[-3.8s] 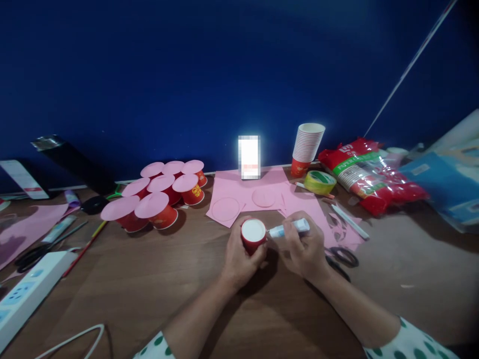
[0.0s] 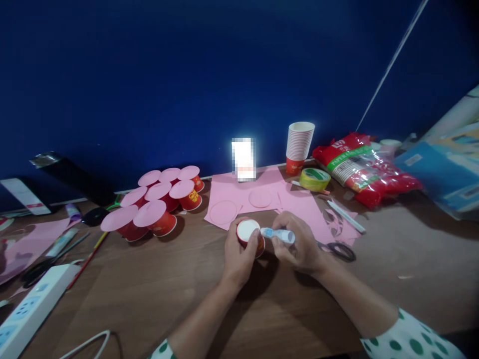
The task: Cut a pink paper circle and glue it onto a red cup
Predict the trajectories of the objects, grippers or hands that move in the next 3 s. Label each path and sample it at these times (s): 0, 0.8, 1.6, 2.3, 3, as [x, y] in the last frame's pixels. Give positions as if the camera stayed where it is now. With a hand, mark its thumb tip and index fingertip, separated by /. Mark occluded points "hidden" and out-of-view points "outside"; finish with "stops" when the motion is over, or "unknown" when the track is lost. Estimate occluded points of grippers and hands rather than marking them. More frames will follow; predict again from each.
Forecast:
white and blue glue tube: [278, 234] [282, 227] [281, 225] [280, 225] [280, 233]
left hand: [255, 230]/[250, 222] [253, 230]/[250, 222] [254, 238]/[240, 219] [250, 242]/[244, 221] [256, 246]/[242, 218]
right hand: [277, 239]/[276, 235] [280, 227]/[281, 225] [279, 225]/[281, 223] [277, 226]/[279, 225] [278, 233]/[277, 230]

